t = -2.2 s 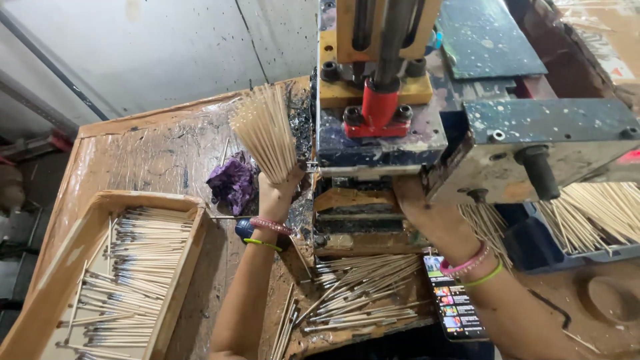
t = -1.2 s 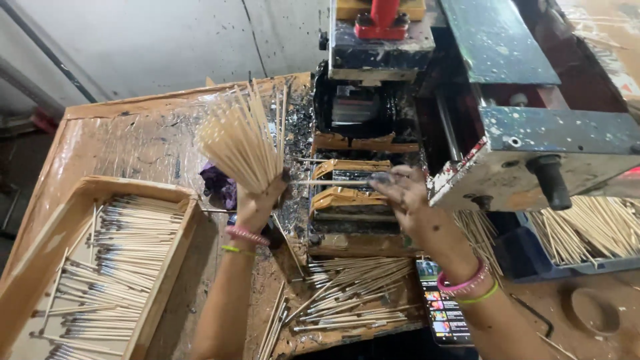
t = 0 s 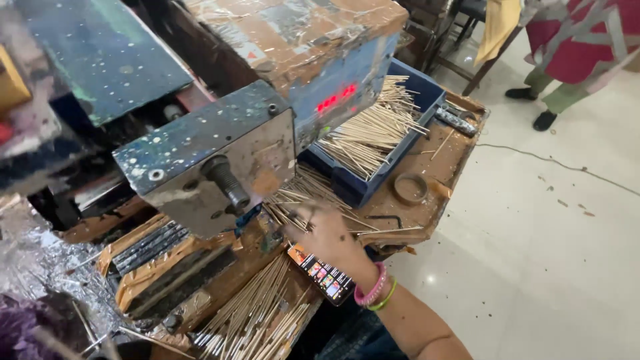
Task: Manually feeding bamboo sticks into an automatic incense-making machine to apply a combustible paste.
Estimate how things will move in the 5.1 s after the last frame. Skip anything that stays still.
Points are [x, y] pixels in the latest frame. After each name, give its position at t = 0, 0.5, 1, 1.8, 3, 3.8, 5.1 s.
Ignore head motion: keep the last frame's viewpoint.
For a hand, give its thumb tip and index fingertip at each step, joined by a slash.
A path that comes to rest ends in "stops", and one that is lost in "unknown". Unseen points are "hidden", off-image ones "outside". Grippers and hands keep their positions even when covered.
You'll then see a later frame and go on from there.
bundle of bamboo sticks: hidden outside outside outside outside [151, 342] hidden
bamboo stick: hidden [117, 297] [120, 252] [294, 206] hidden hidden hidden
left hand: outside/[178, 358] [59, 342]/[43, 332] [52, 288]/[49, 285] outside [61, 283]/[59, 280] outside/[152, 335] [150, 345]/[155, 322]
right hand: [283, 236]/[275, 216] [184, 272]/[147, 274] [202, 241]/[172, 225] [292, 221]/[288, 203] [221, 251]/[211, 241] [236, 281]/[220, 274] [223, 233]/[213, 228]

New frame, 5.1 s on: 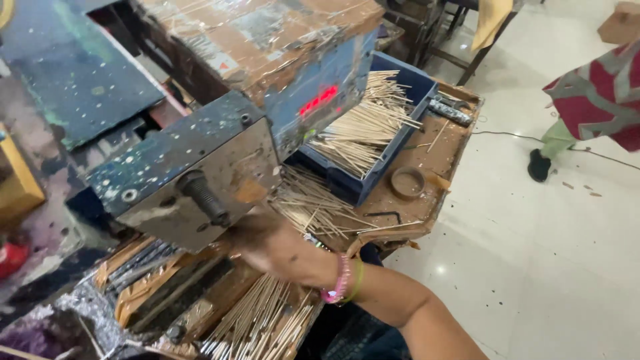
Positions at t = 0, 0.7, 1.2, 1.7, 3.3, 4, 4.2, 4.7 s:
bamboo stick: hidden [142, 327] [126, 266] [134, 278] hidden hidden hidden hidden
bamboo stick: hidden hidden hidden hidden hidden [192, 333] [138, 345] [114, 284]
left hand: outside/[172, 341] outside [67, 304]/[65, 302] [50, 337]/[31, 341] unknown
right hand: [234, 251]/[224, 247] [197, 290]/[179, 289] [197, 254]/[160, 242] [215, 236]/[186, 228] [226, 257]/[183, 236] [210, 309]/[197, 302] [193, 306]/[171, 304] [190, 269]/[140, 263]

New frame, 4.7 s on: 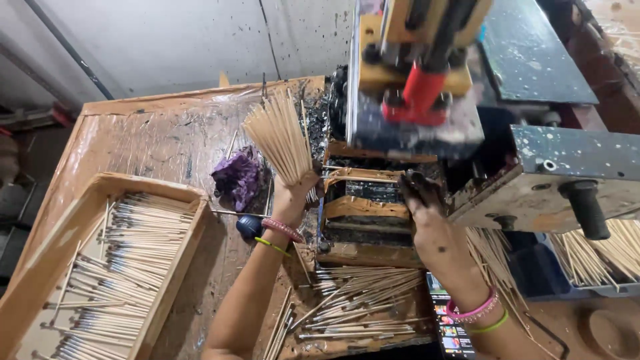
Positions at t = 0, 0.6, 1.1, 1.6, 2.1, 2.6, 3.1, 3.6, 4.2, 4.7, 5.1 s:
bundle of bamboo sticks: [280, 140] [268, 175] [365, 265] [294, 134] [292, 133] [247, 221] [273, 184] [285, 139] [258, 188] [351, 252] [276, 132]
bamboo stick: [362, 178] [378, 197] hidden hidden hidden hidden hidden hidden hidden hidden hidden
bamboo stick: hidden hidden [405, 276] [370, 180] [439, 218] [511, 258] hidden hidden hidden hidden hidden
bamboo stick: hidden hidden hidden hidden hidden hidden [359, 228] [368, 179] [374, 207] hidden hidden
bamboo stick: hidden hidden hidden hidden hidden hidden hidden hidden hidden [398, 272] [361, 170]
left hand: [313, 174]/[312, 172] [306, 205]/[305, 196] [352, 290]/[364, 272] [319, 169]/[321, 167] [321, 172]/[322, 168] [289, 237]/[287, 233] [303, 222]/[302, 208] [316, 172]/[319, 169] [299, 212]/[295, 206] [341, 281]/[351, 250] [311, 170]/[308, 168]
right hand: [422, 213]/[401, 181] [443, 231]/[434, 206] [440, 276]/[435, 262] [427, 208]/[405, 183] [429, 226]/[421, 207] [496, 259]/[500, 244] [410, 241]/[403, 227] [425, 216]/[410, 182] [438, 231]/[431, 211] [436, 272]/[432, 257] [415, 205]/[396, 181]

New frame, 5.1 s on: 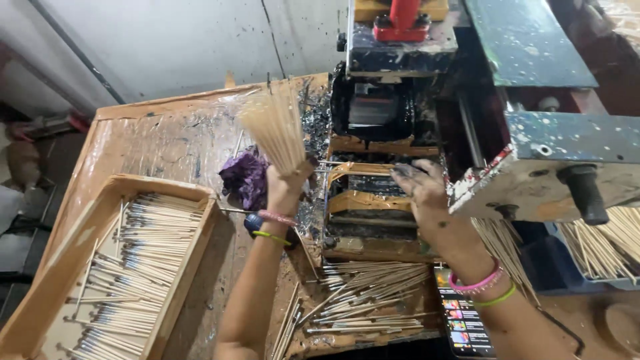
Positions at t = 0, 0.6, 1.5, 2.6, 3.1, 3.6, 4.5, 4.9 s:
bundle of bamboo sticks: [274, 130] [281, 136] [270, 174] [271, 182] [270, 302] [267, 141] [249, 197] [345, 260]
bamboo stick: hidden hidden [356, 213] [362, 165] hidden hidden hidden hidden
bamboo stick: hidden hidden hidden hidden [334, 269] [357, 175] [435, 205] hidden
left hand: [309, 167]/[307, 165] [313, 171]/[315, 169] [301, 210]/[302, 202] [303, 219]/[302, 215] [309, 292]/[312, 292] [308, 174]/[306, 170] [288, 223]/[290, 223] [336, 278]/[341, 272]
right hand: [413, 199]/[393, 175] [423, 215]/[417, 203] [410, 228]/[401, 213] [422, 198]/[408, 181] [423, 270]/[424, 247] [419, 194]/[392, 173] [467, 227]/[468, 213] [434, 262]/[430, 242]

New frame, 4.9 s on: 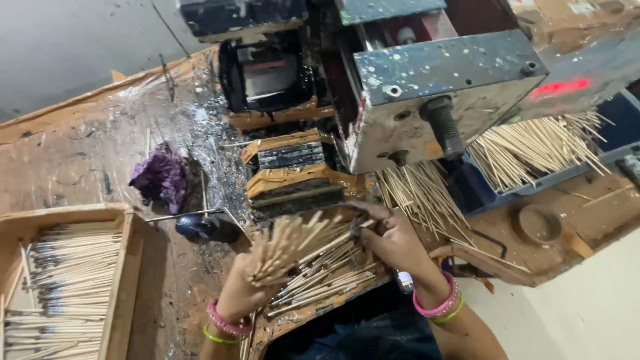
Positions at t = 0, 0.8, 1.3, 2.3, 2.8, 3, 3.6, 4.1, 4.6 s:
bundle of bamboo sticks: [283, 248] [168, 129] [155, 177] [167, 125] [168, 130] [155, 161] [263, 223] [171, 124] [168, 124]
bamboo stick: [330, 246] [269, 151] [279, 167] hidden hidden hidden hidden hidden hidden
bamboo stick: hidden hidden hidden hidden hidden hidden [312, 230] [268, 148] hidden
left hand: [278, 269]/[281, 262] [221, 155]/[220, 151] [210, 189]/[214, 187] [219, 155]/[218, 151] [219, 160]/[218, 157] [208, 181]/[213, 181] [263, 250]/[266, 230] [219, 151]/[220, 146] [215, 154]/[216, 152]
right hand: [365, 229]/[358, 210] [335, 177]/[311, 145] [347, 180]/[337, 161] [329, 164]/[299, 143] [332, 178]/[328, 173] [336, 168]/[330, 155] [348, 218]/[341, 206] [330, 163]/[302, 144] [331, 159]/[316, 140]

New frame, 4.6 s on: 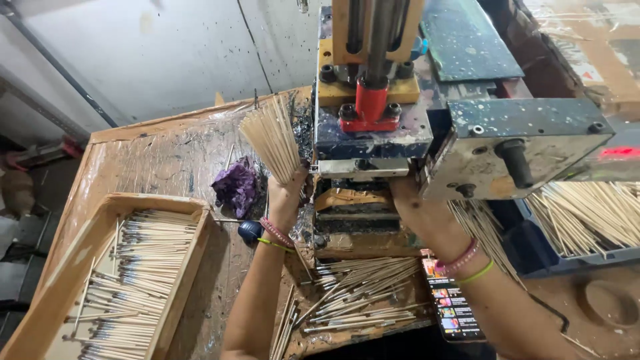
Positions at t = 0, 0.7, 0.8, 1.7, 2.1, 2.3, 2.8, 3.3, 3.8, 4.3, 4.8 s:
bundle of bamboo sticks: [272, 140] [340, 251] [272, 204] [273, 140] [256, 185] [252, 233] [262, 185] [277, 136] [258, 164] [338, 239] [276, 137]
bamboo stick: hidden [386, 256] [354, 231] [357, 202] [359, 188] [480, 220] hidden hidden hidden hidden hidden
bamboo stick: hidden hidden hidden hidden hidden hidden [343, 213] [348, 167] [348, 180] hidden hidden
bamboo stick: hidden hidden hidden hidden hidden hidden hidden hidden hidden [380, 247] [349, 167]
left hand: [302, 170]/[303, 168] [328, 266]/[336, 252] [300, 236]/[304, 222] [306, 167]/[306, 165] [292, 205]/[289, 195] [291, 249]/[293, 242] [293, 214]/[294, 202] [309, 163]/[309, 162] [292, 183]/[293, 179] [331, 255]/[337, 237] [307, 164]/[305, 159]
right hand: [409, 188]/[398, 169] [421, 250]/[413, 236] [401, 230]/[391, 220] [399, 206]/[389, 181] [423, 210]/[419, 198] [478, 231]/[483, 217] [387, 215]/[379, 204] [400, 193]/[383, 165] [410, 202]/[402, 183] [419, 241]/[415, 225] [401, 185]/[381, 163]

